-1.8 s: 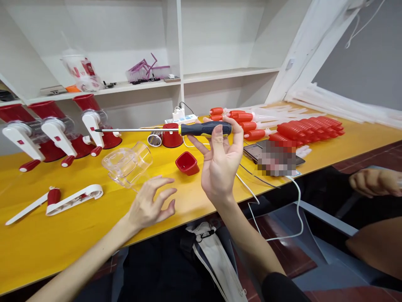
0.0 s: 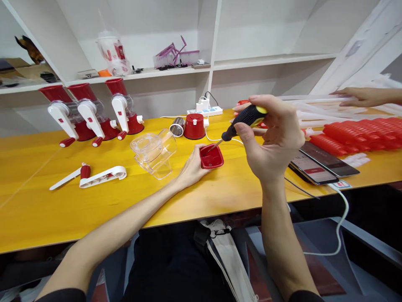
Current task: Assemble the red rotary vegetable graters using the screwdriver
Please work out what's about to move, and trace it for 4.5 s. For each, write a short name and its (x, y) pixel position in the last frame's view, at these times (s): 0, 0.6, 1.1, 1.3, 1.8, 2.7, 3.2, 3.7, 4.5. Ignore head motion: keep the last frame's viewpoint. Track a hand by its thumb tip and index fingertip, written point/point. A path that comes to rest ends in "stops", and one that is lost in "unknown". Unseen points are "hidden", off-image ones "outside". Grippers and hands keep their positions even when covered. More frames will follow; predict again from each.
black and yellow screwdriver: (236, 128) (231, 134) (266, 123) (276, 120) (274, 119) (273, 118) (270, 120) (270, 120) (266, 120)
left hand: (218, 168)/(208, 148) (216, 168)/(210, 149) (216, 169)/(206, 149) (215, 162)/(203, 144) (200, 148)/(197, 143) (197, 146)/(198, 149) (194, 143)/(196, 150) stops
right hand: (236, 125)/(250, 103) (230, 135)/(238, 109) (307, 103)/(332, 78) (329, 98)/(349, 82) (329, 98)/(342, 88) (321, 100)/(333, 91) (316, 101)/(324, 96) (318, 100)/(328, 95) (313, 99)/(322, 90)

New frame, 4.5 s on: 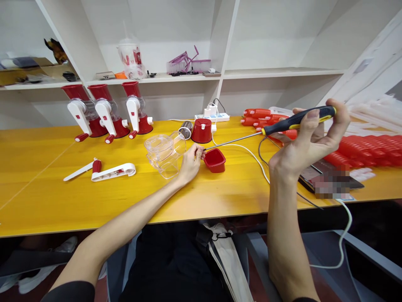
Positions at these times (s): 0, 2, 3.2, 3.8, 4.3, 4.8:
black and yellow screwdriver: (274, 128) (226, 58) hidden (250, 131) (261, 134) (252, 135)
clear plastic grater housing: (164, 154) (171, 161) (171, 161) (166, 152) stops
left hand: (204, 147)/(204, 154) (163, 173)/(170, 153) (161, 171)/(165, 149) (180, 177)/(180, 174) (198, 158)/(201, 168) (200, 159)/(198, 168)
right hand: (320, 113)/(329, 105) outside unknown

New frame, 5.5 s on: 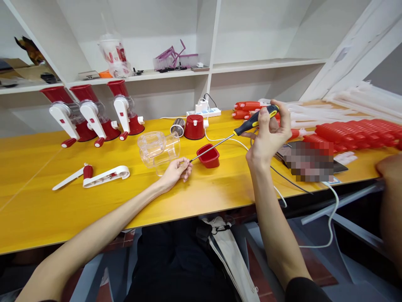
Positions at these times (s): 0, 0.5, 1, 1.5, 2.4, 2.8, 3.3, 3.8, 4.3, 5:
black and yellow screwdriver: (242, 128) (241, 127) (267, 117) (174, 39) (134, 58) (129, 56) (128, 57) (124, 57) (119, 60) (126, 57)
left hand: (194, 160)/(190, 167) (194, 159)/(191, 168) (161, 174)/(153, 164) (163, 161)/(157, 142) stops
right hand: (267, 109)/(271, 102) (266, 109)/(269, 102) (318, 86)/(320, 79) outside outside (99, 0)/outside (100, 11)/outside (114, 26)/outside outside (107, 20)/outside

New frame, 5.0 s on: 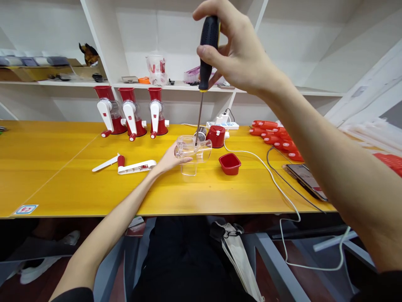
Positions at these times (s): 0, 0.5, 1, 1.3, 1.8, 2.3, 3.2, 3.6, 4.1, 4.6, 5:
black and yellow screwdriver: (205, 78) (212, 75) (245, 83) (251, 108) (242, 107) (239, 106) (237, 107) (235, 109) (227, 103) (214, 86) (208, 78)
right hand: (204, 56)/(191, 26) (218, 49)/(205, 22) (272, 37)/outside (279, 73)/(289, 29) (267, 75)/(275, 23) (264, 74)/(279, 20) (256, 74)/(265, 20) (254, 80)/(269, 31) (252, 77)/(244, 29) unknown

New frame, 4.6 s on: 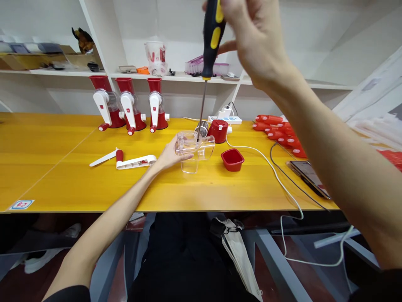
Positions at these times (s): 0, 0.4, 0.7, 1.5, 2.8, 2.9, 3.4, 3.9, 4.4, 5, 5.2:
black and yellow screwdriver: (220, 70) (212, 63) (214, 62) (214, 65) (208, 63) stops

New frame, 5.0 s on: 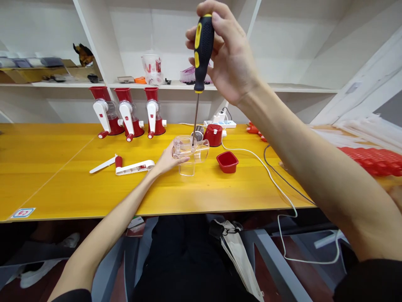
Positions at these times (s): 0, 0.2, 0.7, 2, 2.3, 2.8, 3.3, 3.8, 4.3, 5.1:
black and yellow screwdriver: (200, 80) (199, 80) (198, 81) (202, 81) (202, 81) (202, 82) (198, 83) (197, 82) (199, 82) (236, 38)
right hand: (208, 19)/(200, 15) (203, 22)/(203, 18) (205, 11)/(199, 19) (199, 12)/(207, 24) (208, 12)/(203, 32) (209, 13)/(208, 30) (202, 5)/(194, 19) (197, 10)/(192, 28) (205, 31)/(199, 22) outside

